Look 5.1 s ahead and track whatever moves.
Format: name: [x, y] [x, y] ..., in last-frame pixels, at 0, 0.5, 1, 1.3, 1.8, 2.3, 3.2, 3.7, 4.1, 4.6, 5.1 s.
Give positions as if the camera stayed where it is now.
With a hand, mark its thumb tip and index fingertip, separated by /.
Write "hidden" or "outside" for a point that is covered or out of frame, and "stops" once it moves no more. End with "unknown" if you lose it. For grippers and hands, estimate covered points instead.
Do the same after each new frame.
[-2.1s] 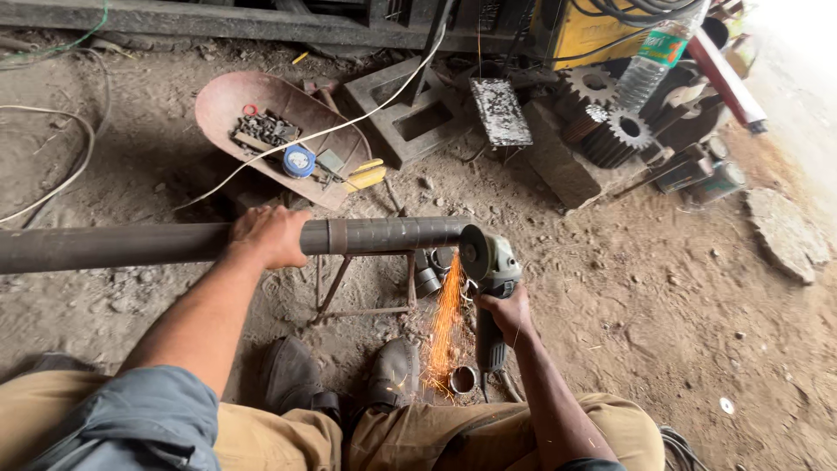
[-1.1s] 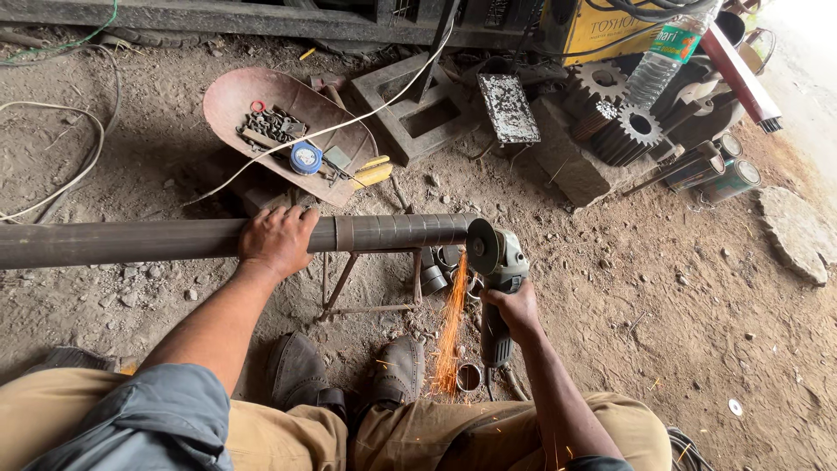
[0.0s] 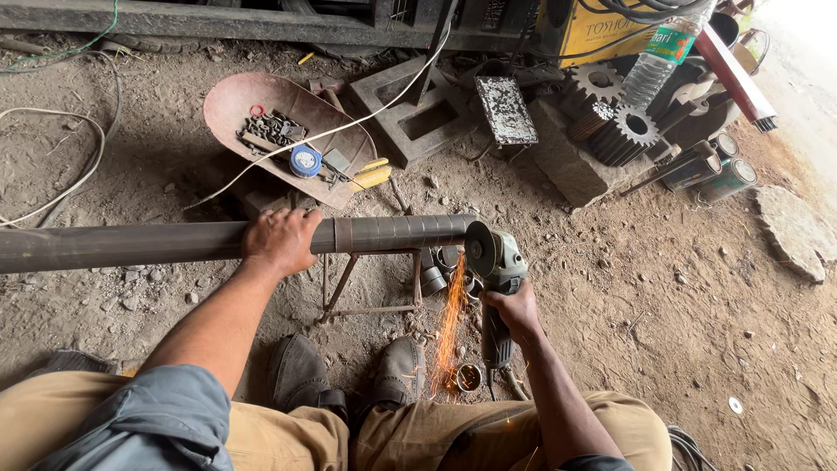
long dark metal pipe: [238, 241] [237, 240] [238, 240] [239, 240] [236, 238] [238, 238] [237, 239] [240, 239] [246, 243] [306, 231] [290, 237]
angle grinder: [498, 283] [497, 283] [495, 281] [497, 283] [495, 282] [495, 283] [496, 282] [498, 282] [515, 289] [683, 377] [630, 341]
left hand: [309, 259]/[311, 217] [311, 257]/[316, 213] [308, 255]/[313, 219] [310, 258]/[315, 215] [312, 254]/[316, 216] [309, 254]/[313, 219] [316, 261]/[321, 217] [303, 248]/[313, 222] [315, 246]/[338, 219] [456, 273]/[482, 239] [428, 268]/[444, 234]
right hand: [485, 298]/[500, 285] [485, 299]/[499, 284] [482, 298]/[499, 284] [482, 298]/[499, 280] [481, 297]/[497, 281] [482, 298]/[496, 284] [482, 298]/[496, 282] [483, 297]/[499, 285] [500, 303]/[513, 291] [661, 373]/[672, 363] [610, 345]/[619, 334]

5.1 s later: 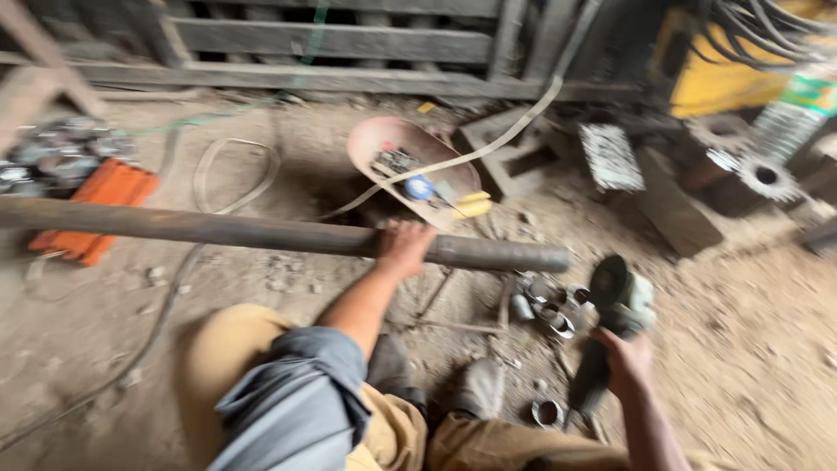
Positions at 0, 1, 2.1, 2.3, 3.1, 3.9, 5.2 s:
long dark metal pipe: [281, 234] [245, 235] stops
angle grinder: [615, 327] [496, 281] stops
left hand: [417, 262]/[431, 229] [321, 255]/[327, 217] [318, 252]/[323, 214] [319, 255]/[322, 211] [324, 257]/[331, 216] [325, 259]/[333, 206] [325, 256]/[322, 215]
right hand: [595, 332]/[604, 321] [482, 295]/[493, 284] stops

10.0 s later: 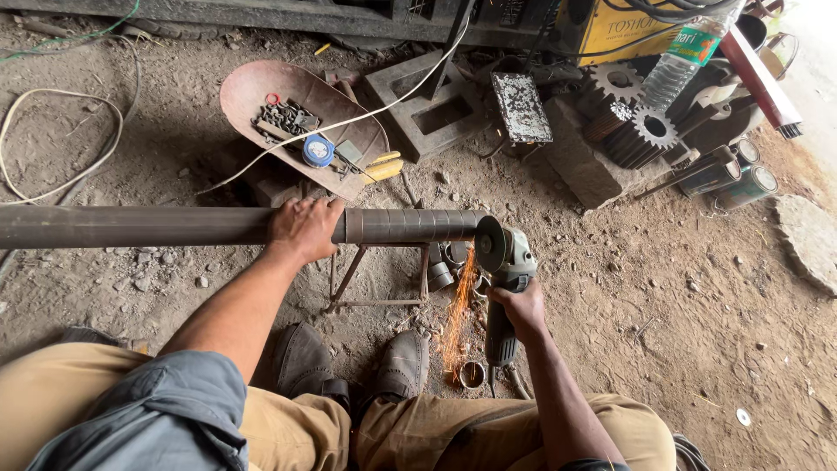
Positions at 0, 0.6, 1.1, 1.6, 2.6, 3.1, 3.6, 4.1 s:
left hand: [328, 244]/[332, 206] [333, 250]/[336, 201] [318, 245]/[314, 217] [328, 248]/[320, 208] [324, 248]/[320, 210] [326, 250]/[324, 207] [322, 250]/[322, 216] [326, 247]/[325, 208]

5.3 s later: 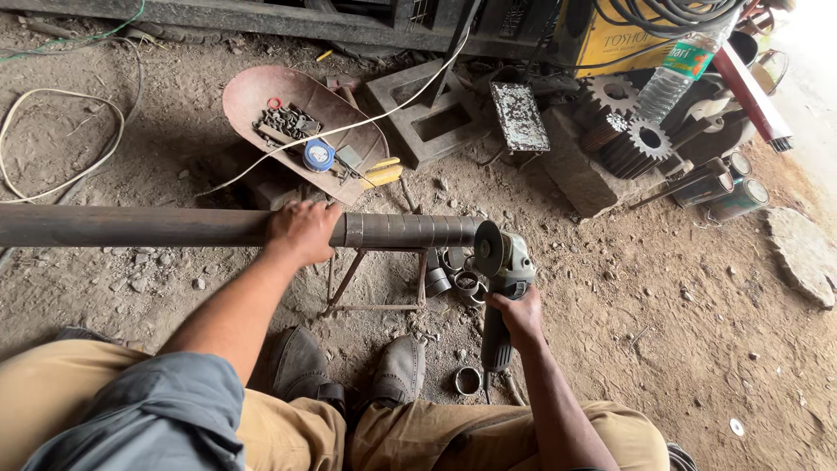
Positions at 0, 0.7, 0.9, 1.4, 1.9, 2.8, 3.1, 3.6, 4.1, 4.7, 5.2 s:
left hand: [328, 250]/[332, 211] [325, 240]/[332, 209] [318, 229]/[331, 211] [324, 243]/[330, 220] [324, 241]/[333, 209] [335, 248]/[336, 211] [336, 249]/[336, 210] [340, 255]/[335, 219] [331, 251]/[336, 205] stops

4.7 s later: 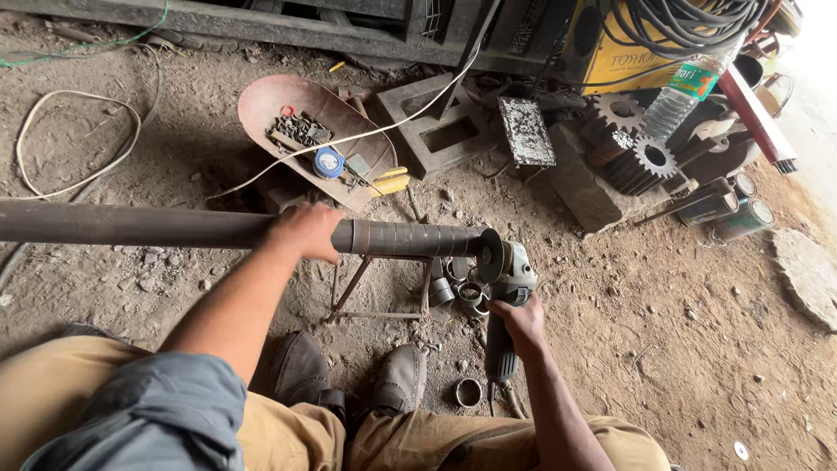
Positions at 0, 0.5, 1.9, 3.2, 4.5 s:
angle grinder: [506, 294] [505, 292] [508, 291] [514, 295] [528, 289]
left hand: [328, 259]/[332, 218] [328, 257]/[335, 212] [326, 248]/[336, 212] [258, 243]/[266, 220] [277, 246]/[286, 221]
right hand: [489, 306]/[502, 299] [490, 305]/[500, 299] [490, 303]/[500, 299] [497, 305]/[508, 301] [508, 296]/[518, 289]

